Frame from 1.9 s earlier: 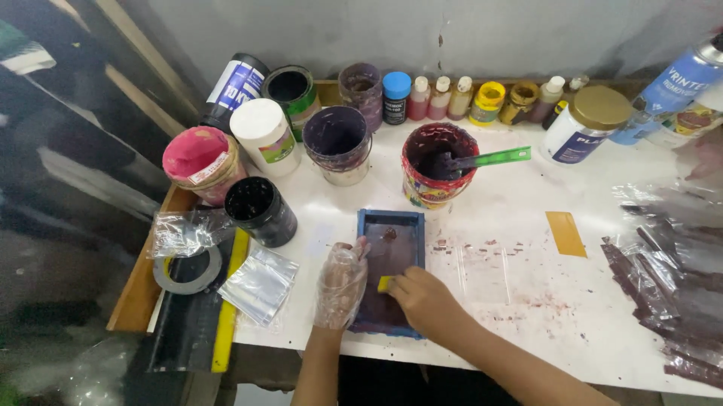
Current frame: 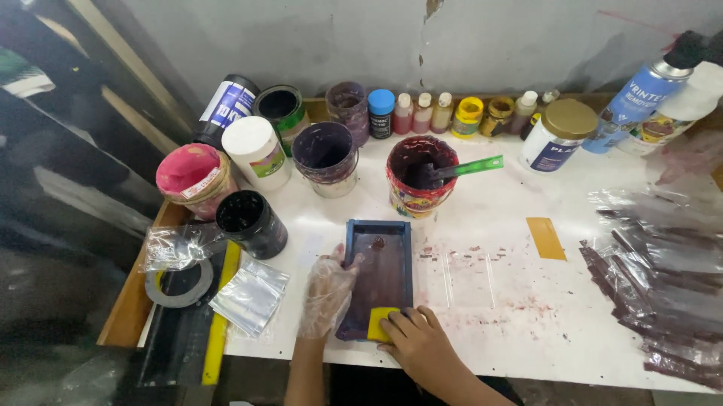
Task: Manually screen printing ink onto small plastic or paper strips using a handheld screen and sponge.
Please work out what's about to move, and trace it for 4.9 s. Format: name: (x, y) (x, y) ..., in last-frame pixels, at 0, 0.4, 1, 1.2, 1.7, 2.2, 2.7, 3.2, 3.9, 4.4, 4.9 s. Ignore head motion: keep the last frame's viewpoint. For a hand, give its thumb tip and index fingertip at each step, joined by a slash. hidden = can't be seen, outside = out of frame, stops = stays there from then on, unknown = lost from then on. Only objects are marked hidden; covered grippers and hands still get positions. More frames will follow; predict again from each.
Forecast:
blue screen printing frame: (376, 281) (378, 281) (345, 287) (324, 292) (298, 330) (307, 329) (320, 329) (327, 312) (407, 285) stops
yellow sponge squeegee: (383, 324) (384, 326) (354, 337) (337, 348) (315, 389) (324, 389) (336, 389) (346, 366) (421, 333) stops
left hand: (345, 279)/(354, 254) (337, 298)/(344, 289) (325, 286)/(313, 291) (303, 289)/(284, 313) (271, 327)/(260, 344) (280, 332)/(260, 353) (295, 323)/(282, 336) (301, 306)/(288, 313) (389, 283)/(369, 290) (374, 323)/(385, 287) (372, 328)/(385, 294)
right hand: (381, 346)/(382, 323) (429, 310)/(421, 285) (428, 311)/(421, 287) (440, 313)/(428, 292) (506, 295)/(497, 266) (408, 316)/(400, 288) (428, 309)/(422, 280) (452, 309)/(453, 279) (437, 299)/(443, 271) stops

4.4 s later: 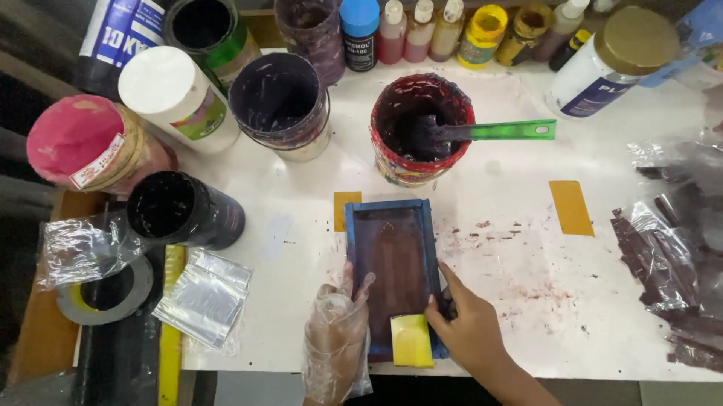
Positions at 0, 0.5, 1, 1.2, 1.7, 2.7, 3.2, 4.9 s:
yellow sponge squeegee: (411, 341) (411, 339) (410, 336) (409, 335) (410, 336) (404, 284) (394, 234) (396, 306)
left hand: (356, 314)/(368, 273) (354, 313)/(368, 276) (345, 303)/(358, 281) (352, 306)/(366, 275) (367, 295)/(353, 256) (322, 291)/(333, 261) (363, 297)/(361, 257) (305, 282)/(336, 254)
right hand: (428, 303)/(440, 262) (429, 301)/(440, 261) (429, 298)/(437, 258) (429, 296)/(437, 260) (424, 300)/(438, 262) (416, 299)/(411, 280) (405, 248)/(401, 236) (418, 316)/(400, 306)

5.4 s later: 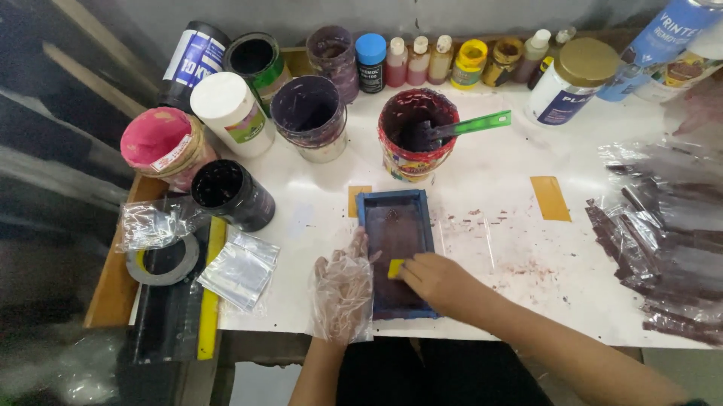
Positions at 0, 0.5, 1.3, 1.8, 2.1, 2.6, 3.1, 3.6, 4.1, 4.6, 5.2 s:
blue screen printing frame: (398, 255) (399, 255) (397, 254) (394, 256) (393, 259) (309, 276) (302, 287) (346, 279) (434, 257) stops
yellow sponge squeegee: (398, 268) (397, 240) (412, 297) (412, 302) (405, 309) (330, 330) (323, 342) (362, 333) (455, 305) stops
left hand: (338, 262)/(359, 236) (366, 271)/(363, 235) (366, 289)/(381, 256) (364, 298)/(368, 271) (361, 293)/(365, 268) (286, 302)/(281, 323) (278, 309)/(276, 334) (323, 303)/(313, 316) (411, 270)/(400, 286) (401, 293)/(408, 262) (399, 306)/(414, 262)
right hand: (409, 280)/(399, 271) (410, 252)/(403, 241) (418, 316)/(416, 296) (447, 279)/(446, 250) (448, 279)/(448, 250) (437, 290)/(433, 258) (370, 315)/(363, 286) (463, 281)/(460, 250) (470, 281)/(477, 252) (475, 274)/(477, 246) (482, 275)/(483, 248)

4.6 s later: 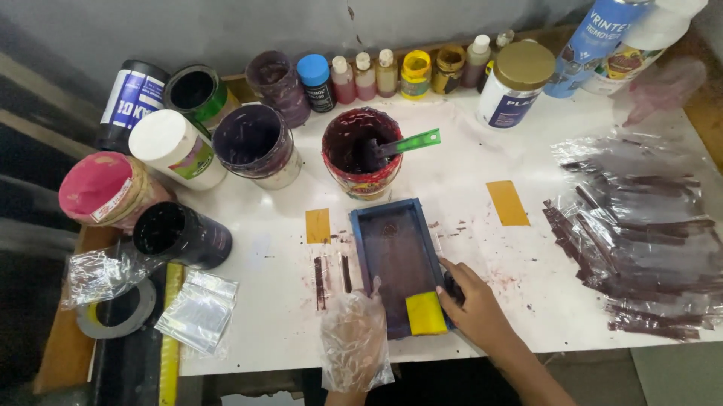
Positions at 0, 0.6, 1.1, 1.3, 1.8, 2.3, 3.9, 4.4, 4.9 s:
yellow sponge squeegee: (425, 314) (424, 316) (424, 316) (424, 316) (424, 316) (424, 316) (424, 316) (422, 310) (396, 239)
left hand: (371, 312)/(375, 280) (365, 329)/(378, 281) (345, 334)/(325, 308) (342, 331)/(325, 309) (349, 330)/(332, 303) (377, 342)/(381, 299) (389, 339)/(390, 293) (319, 303)/(336, 285) (336, 291)/(360, 270)
right hand: (435, 290)/(438, 259) (443, 290)/(444, 261) (466, 295)/(458, 263) (466, 296)/(459, 263) (463, 297)/(462, 267) (449, 286)/(445, 261) (452, 293)/(449, 267) (427, 332)/(419, 310) (405, 247)/(402, 237)

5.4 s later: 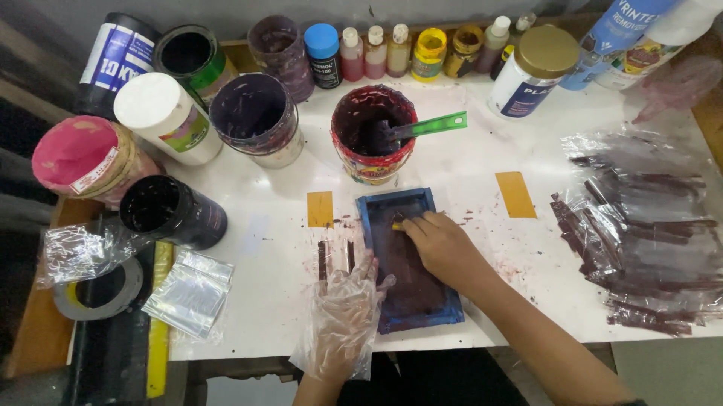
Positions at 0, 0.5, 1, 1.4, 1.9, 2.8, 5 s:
yellow sponge squeegee: (399, 226) (409, 278) (402, 236) (411, 294) (405, 240) (409, 259) (428, 314)
left hand: (319, 280)/(356, 253) (317, 277)/(359, 253) (317, 276)/(355, 252) (319, 278)/(367, 253) (315, 278)/(338, 252) (313, 276)/(348, 256) (372, 302)/(366, 270)
right hand: (417, 234)/(405, 222) (432, 282)/(411, 273) (424, 243)/(405, 234) (438, 293)/(414, 288) (424, 254)/(408, 242) (425, 272)/(411, 261) (438, 333)/(439, 293)

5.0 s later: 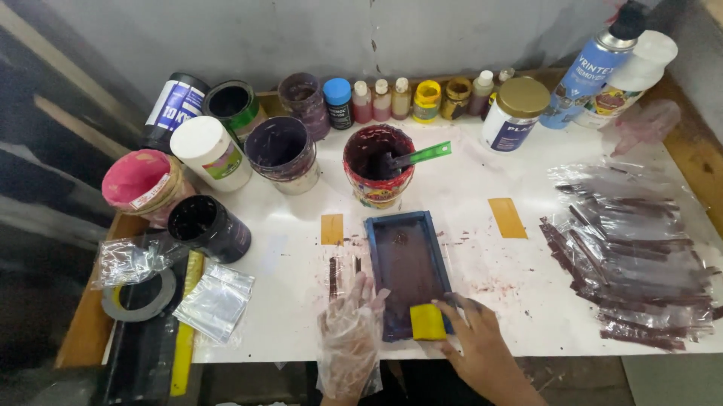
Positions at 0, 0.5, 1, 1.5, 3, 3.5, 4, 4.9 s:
blue screen printing frame: (408, 275) (407, 275) (410, 275) (522, 260) (499, 277) (436, 279) (380, 295) (449, 277)
yellow sponge squeegee: (427, 321) (426, 322) (432, 323) (532, 319) (516, 337) (455, 339) (396, 358) (463, 332)
left hand: (377, 311)/(371, 281) (379, 337)/(378, 310) (360, 324)/(363, 309) (361, 325)/(390, 302) (403, 330)/(394, 298) (403, 323)/(404, 292) (355, 309)/(342, 315) (416, 317)/(411, 316)
right hand: (436, 338)/(437, 303) (433, 292)/(446, 273) (439, 290)/(450, 271) (557, 292)/(569, 277) (535, 304)/(544, 286) (475, 303)/(483, 281) (461, 318)/(454, 289) (491, 295)/(494, 272)

